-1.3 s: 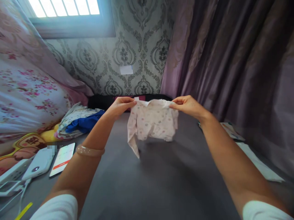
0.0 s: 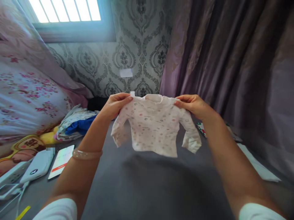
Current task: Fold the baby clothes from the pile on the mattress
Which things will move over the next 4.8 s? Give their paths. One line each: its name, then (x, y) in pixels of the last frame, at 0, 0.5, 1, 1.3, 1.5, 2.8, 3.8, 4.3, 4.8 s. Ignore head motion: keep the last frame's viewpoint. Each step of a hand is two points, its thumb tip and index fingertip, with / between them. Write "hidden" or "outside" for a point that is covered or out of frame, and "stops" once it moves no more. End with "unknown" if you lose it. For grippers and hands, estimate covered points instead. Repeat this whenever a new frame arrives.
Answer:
white patterned long-sleeve baby shirt: (154, 125) (154, 119) (151, 122) (147, 141) (148, 154) (148, 151) (150, 151) (144, 148) (144, 147)
left hand: (134, 99)/(132, 99) (134, 97)/(132, 98) (119, 100)/(124, 97) (116, 96)/(118, 94) (128, 114)/(129, 116) (136, 127)/(136, 128) (151, 131)/(152, 129) (163, 132)/(165, 132) (164, 133)/(165, 130)
right hand: (173, 102)/(172, 102) (174, 98)/(174, 98) (179, 106)/(180, 102) (178, 105)/(177, 102) (169, 115)/(171, 115) (160, 128)/(162, 129) (165, 127)/(163, 127) (177, 137)/(178, 138) (178, 130)/(178, 130)

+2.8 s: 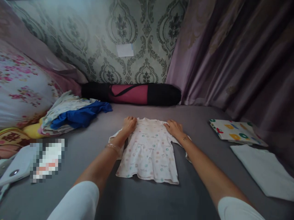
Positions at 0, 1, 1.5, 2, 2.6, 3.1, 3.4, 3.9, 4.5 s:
left hand: (136, 121)/(136, 122) (154, 127)/(156, 125) (168, 130)/(171, 128) (169, 131)/(170, 127) (169, 131)/(170, 127) (171, 131)/(171, 125) (172, 132)/(170, 125) (172, 132)/(172, 127) (169, 132)/(171, 127)
right hand: (165, 124)/(167, 124) (172, 124)/(168, 123) (185, 136)/(185, 137) (188, 129)/(187, 128) (199, 140)/(201, 141) (215, 143)/(211, 139) (215, 149)/(211, 148) (205, 139)/(205, 134) (173, 137)/(175, 130)

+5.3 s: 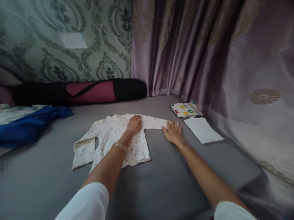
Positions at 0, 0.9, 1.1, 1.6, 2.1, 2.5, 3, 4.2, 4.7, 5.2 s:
left hand: (140, 122)/(141, 116) (89, 133)/(85, 129) (90, 134)/(85, 131) (85, 143)/(80, 146) (83, 146)/(81, 145) (68, 141)/(69, 138) (64, 138)/(62, 127) (41, 135)/(41, 137) (41, 140)/(38, 139) (99, 129)/(102, 124)
right hand: (163, 127)/(168, 122) (133, 123)/(135, 116) (130, 122)/(132, 115) (128, 121)/(129, 114) (101, 124)/(106, 119) unknown

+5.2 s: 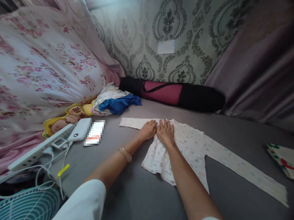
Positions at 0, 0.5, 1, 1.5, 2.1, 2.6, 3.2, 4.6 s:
left hand: (157, 128)/(159, 124) (135, 123)/(134, 118) (129, 121)/(127, 116) (146, 147)/(140, 151) (148, 157)/(143, 160) (147, 156)/(147, 157) (153, 135)/(149, 139) (173, 160)/(171, 145)
right hand: (160, 126)/(160, 121) (159, 126)/(161, 120) (160, 124)/(162, 120) (203, 154)/(196, 155) (204, 188)/(206, 195) (208, 193)/(203, 188) (209, 159)/(206, 164) (181, 166)/(180, 152)

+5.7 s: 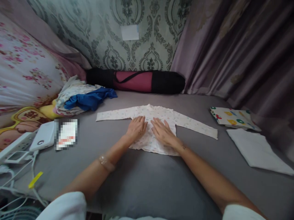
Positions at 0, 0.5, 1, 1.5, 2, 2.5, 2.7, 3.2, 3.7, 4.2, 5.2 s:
white patterned long-sleeve baby shirt: (152, 129) (152, 129) (152, 129) (152, 129) (152, 129) (152, 129) (152, 129) (152, 129) (152, 129) (156, 130) (158, 131)
left hand: (147, 124)/(146, 119) (151, 118)/(148, 112) (151, 111)/(149, 106) (144, 109)/(141, 106) (134, 111)/(130, 108) (125, 114)/(122, 110) (118, 112)/(112, 109) (112, 115)/(108, 114) (140, 115)/(137, 111) (168, 121)/(167, 120) (176, 98)/(176, 96)
right hand: (153, 129)/(150, 122) (157, 119)/(158, 113) (161, 112)/(164, 107) (168, 110)/(170, 106) (175, 115)/(178, 112) (183, 121)/(186, 117) (198, 123)/(202, 119) (200, 129)/(203, 125) unknown

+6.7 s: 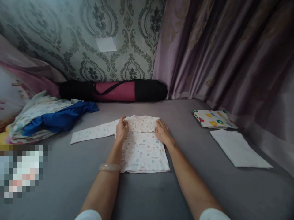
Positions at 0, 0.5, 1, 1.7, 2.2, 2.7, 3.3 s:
left hand: (128, 123)/(126, 117) (123, 127)/(126, 120) (141, 128)/(142, 122) (122, 122)/(122, 119) (90, 131)/(87, 128) (79, 136)/(73, 139) (80, 136)/(73, 140)
right hand: (156, 127)/(156, 121) (157, 129)/(157, 122) (149, 127)/(152, 120) (142, 129)/(143, 123) (131, 130)/(133, 123) (122, 131)/(125, 123) (117, 126)/(121, 119)

